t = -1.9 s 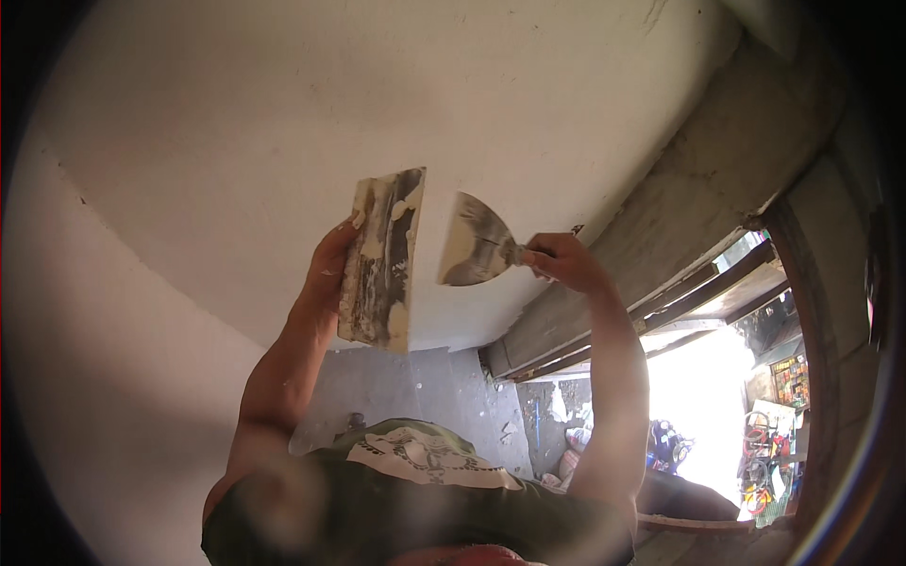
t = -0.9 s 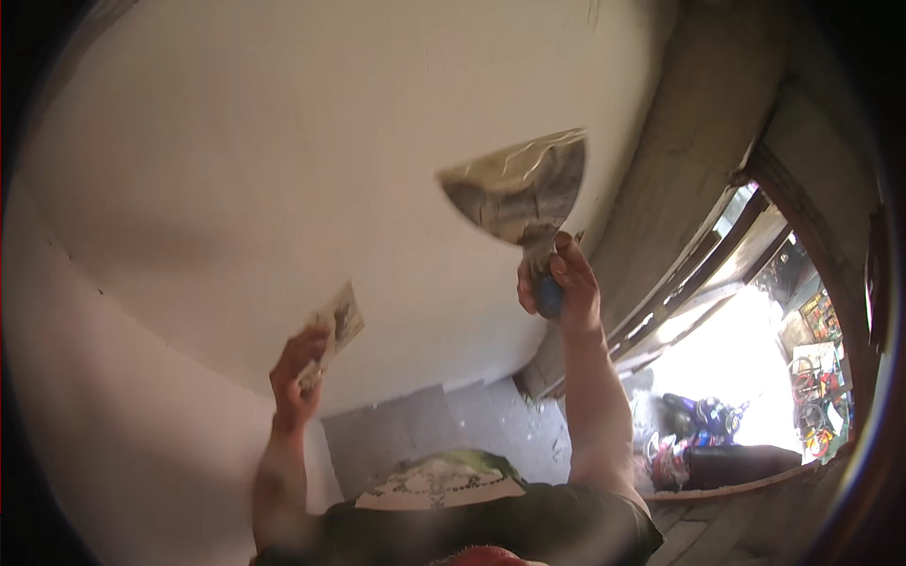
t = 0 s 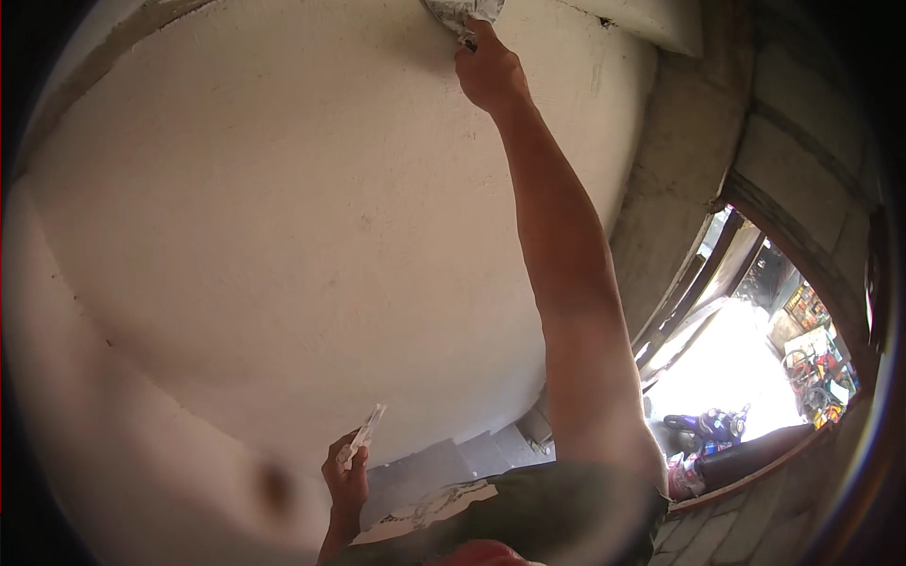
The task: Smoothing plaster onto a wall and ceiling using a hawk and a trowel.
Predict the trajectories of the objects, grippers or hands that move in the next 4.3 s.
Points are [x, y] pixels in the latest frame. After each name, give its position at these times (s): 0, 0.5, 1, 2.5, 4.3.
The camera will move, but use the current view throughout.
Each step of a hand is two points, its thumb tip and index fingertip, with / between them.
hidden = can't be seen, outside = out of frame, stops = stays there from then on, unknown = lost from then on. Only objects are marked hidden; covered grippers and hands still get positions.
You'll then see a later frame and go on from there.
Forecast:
rectangular steel plastering trowel: [362, 434] [403, 317] [525, 21] outside [392, 365]
blue-handled putty knife: [466, 17] [540, 206] [565, 438] [525, 485] [537, 138]
left hand: [362, 447]/[355, 434] [397, 343]/[408, 321] [492, 28]/[512, 16] outside [361, 352]/[358, 349]
right hand: [467, 54]/[473, 29] [554, 250]/[566, 231] [565, 457]/[570, 453] [530, 497]/[530, 495] [534, 198]/[542, 174]

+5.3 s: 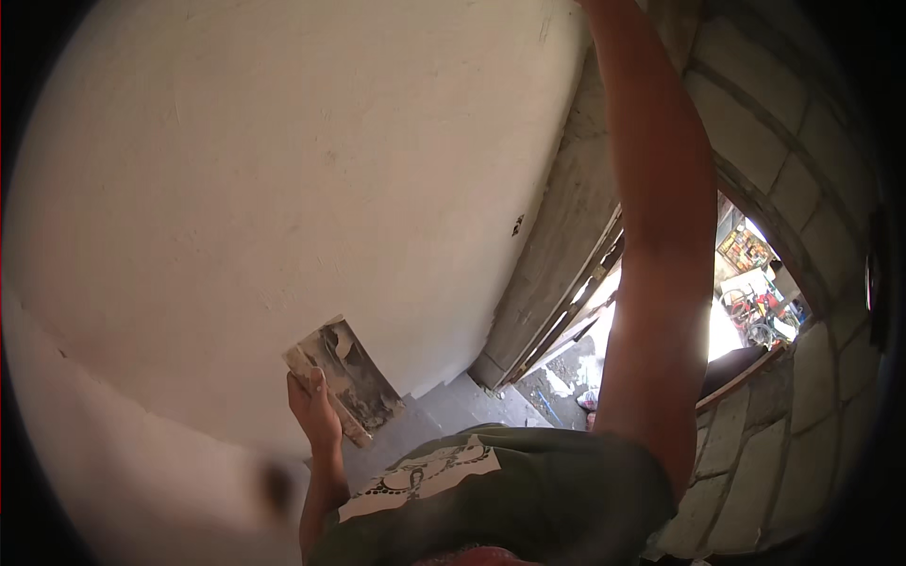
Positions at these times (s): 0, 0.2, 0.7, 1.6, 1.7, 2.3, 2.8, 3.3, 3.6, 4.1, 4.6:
rectangular steel plastering trowel: [344, 379] [342, 384] [345, 383] [368, 385] [363, 393] [388, 408] [354, 441] [484, 516] [504, 564] outside outside
blue-handled putty knife: [571, 14] outside outside [465, 228] [475, 304] [497, 484] outside hidden hidden hidden hidden
left hand: [314, 372]/[316, 371] [312, 377]/[313, 373] [316, 371]/[316, 381] [327, 392]/[341, 378] [336, 398]/[352, 385] [362, 393]/[381, 395] [345, 421]/[369, 430] [482, 504]/[494, 503] [517, 549]/[524, 548] [560, 555]/[562, 555] outside
right hand: outside [583, 1]/[593, 2] outside [481, 246]/[491, 230] [491, 331]/[498, 316] [504, 464]/[506, 470] outside unknown

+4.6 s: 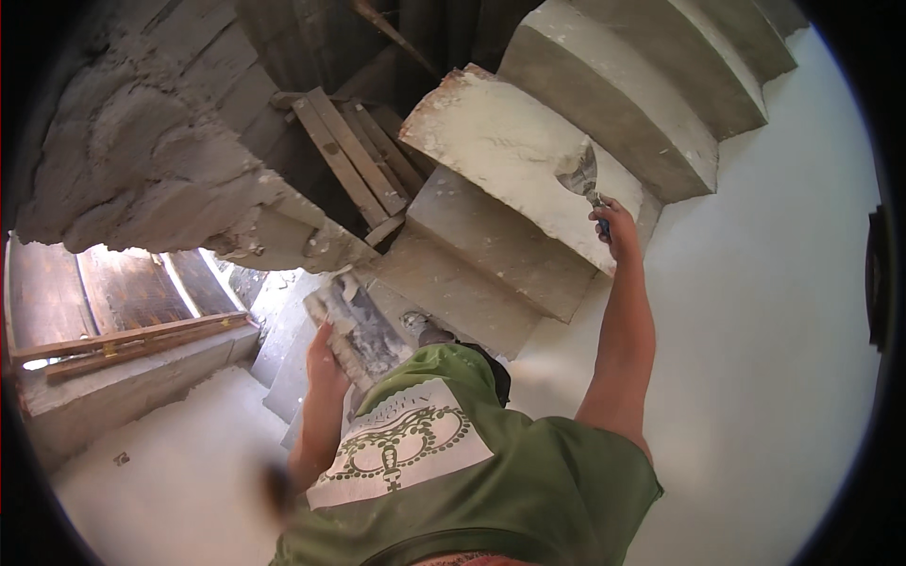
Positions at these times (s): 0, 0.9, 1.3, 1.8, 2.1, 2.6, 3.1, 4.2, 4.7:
rectangular steel plastering trowel: [357, 330] [353, 379] [233, 558] hidden hidden hidden hidden outside outside
blue-handled putty knife: [585, 180] [424, 317] [337, 334] [296, 341] [254, 352] [295, 361] [200, 485] outside outside
left hand: [328, 322]/[345, 308] [306, 368]/[335, 338] outside unknown
right hand: [597, 209]/[594, 197] [477, 329]/[465, 308] [329, 340]/[319, 326] [311, 331]/[301, 325] [269, 347]/[265, 342] [304, 348]/[303, 350] [219, 473]/[207, 472] outside outside

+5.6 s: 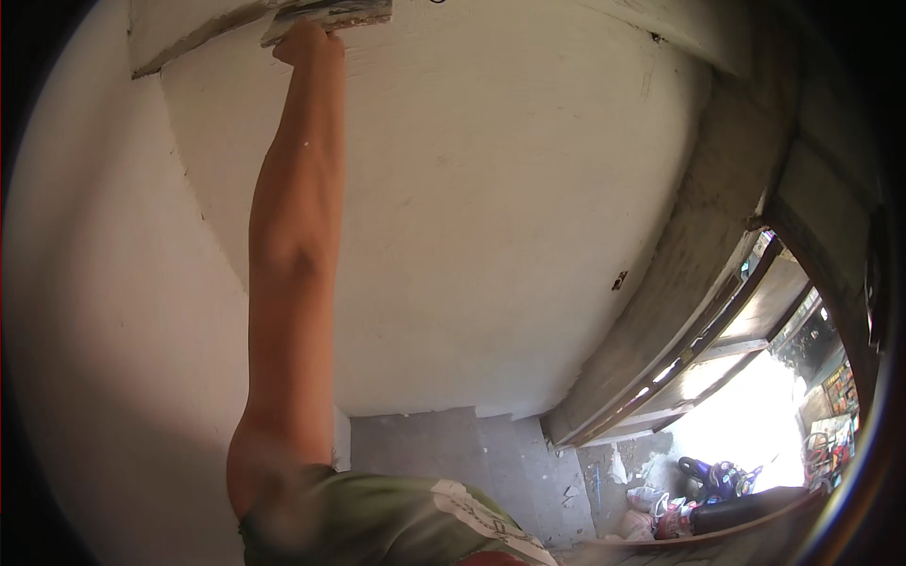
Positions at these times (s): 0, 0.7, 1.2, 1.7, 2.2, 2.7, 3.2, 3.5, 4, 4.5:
rectangular steel plastering trowel: [328, 16] [307, 5] [333, 23] outside [382, 9] [317, 36] [314, 6] [313, 14] [322, 151] [276, 221]
blue-handled putty knife: hidden [556, 514] [541, 519] [548, 551] [550, 537] [535, 531] [532, 532] [542, 525] [506, 293] [346, 150]
left hand: [299, 15]/[291, 23] outside [307, 23]/[301, 19] outside [348, 3]/outside [281, 39]/[285, 31] outside [278, 6]/outside [288, 134]/[285, 117] [245, 217]/[249, 180]
right hand: [547, 560]/[544, 564] [552, 531]/[552, 531] [536, 537]/[534, 537] [517, 565]/[525, 556] [541, 559]/[548, 551] [530, 552]/[534, 544] [517, 562]/[524, 555] [540, 537]/[542, 536] [530, 360]/[544, 325] [387, 230]/[390, 182]

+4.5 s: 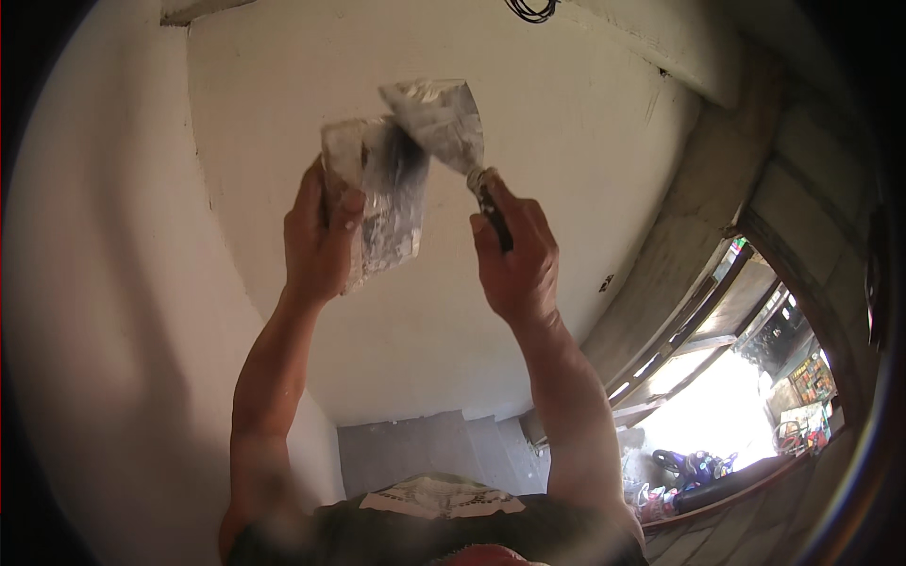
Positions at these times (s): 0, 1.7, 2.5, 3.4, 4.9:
rectangular steel plastering trowel: [377, 198] [377, 275] outside outside [329, 50]
blue-handled putty knife: [452, 139] outside [573, 435] [536, 451] [513, 449]
left hand: [350, 187]/[335, 151] [361, 278]/[357, 274] outside [321, 18]/outside [301, 19]/[307, 15]
right hand: [484, 221]/[497, 175] outside [580, 469]/[580, 464] [540, 470]/[541, 468] [521, 469]/[523, 465]

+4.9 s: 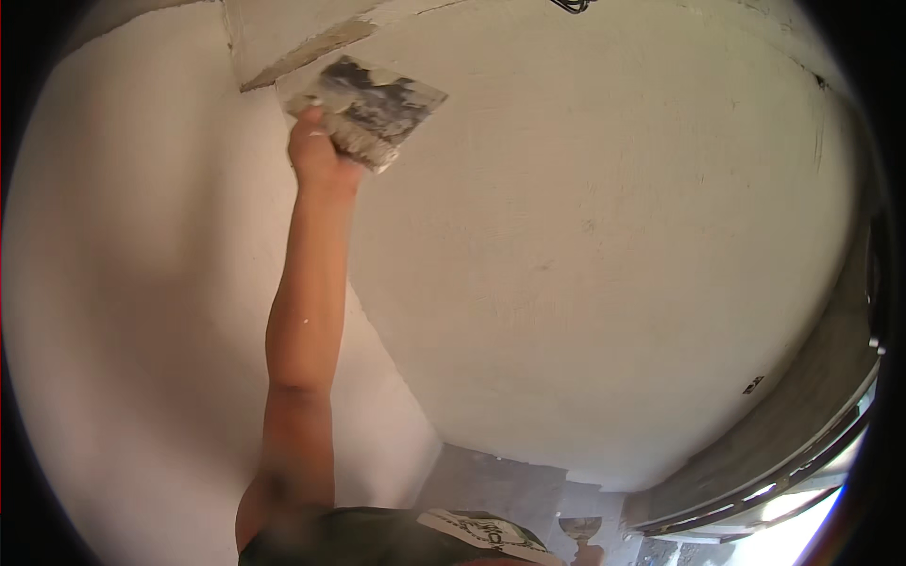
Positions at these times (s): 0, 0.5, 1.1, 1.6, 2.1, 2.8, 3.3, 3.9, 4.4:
rectangular steel plastering trowel: [365, 109] [380, 24] [380, 40] [380, 54] [415, 341] [488, 515] outside outside hidden
left hand: [317, 91]/[333, 80] [336, 35]/[341, 34] outside [330, 32]/[357, 24] [408, 351]/[400, 333] [501, 508]/[513, 504] outside outside unknown
right hand: [574, 552]/[578, 550] [568, 561]/[577, 554] outside/[579, 558] outside/[574, 553] [562, 553]/[569, 554] unknown

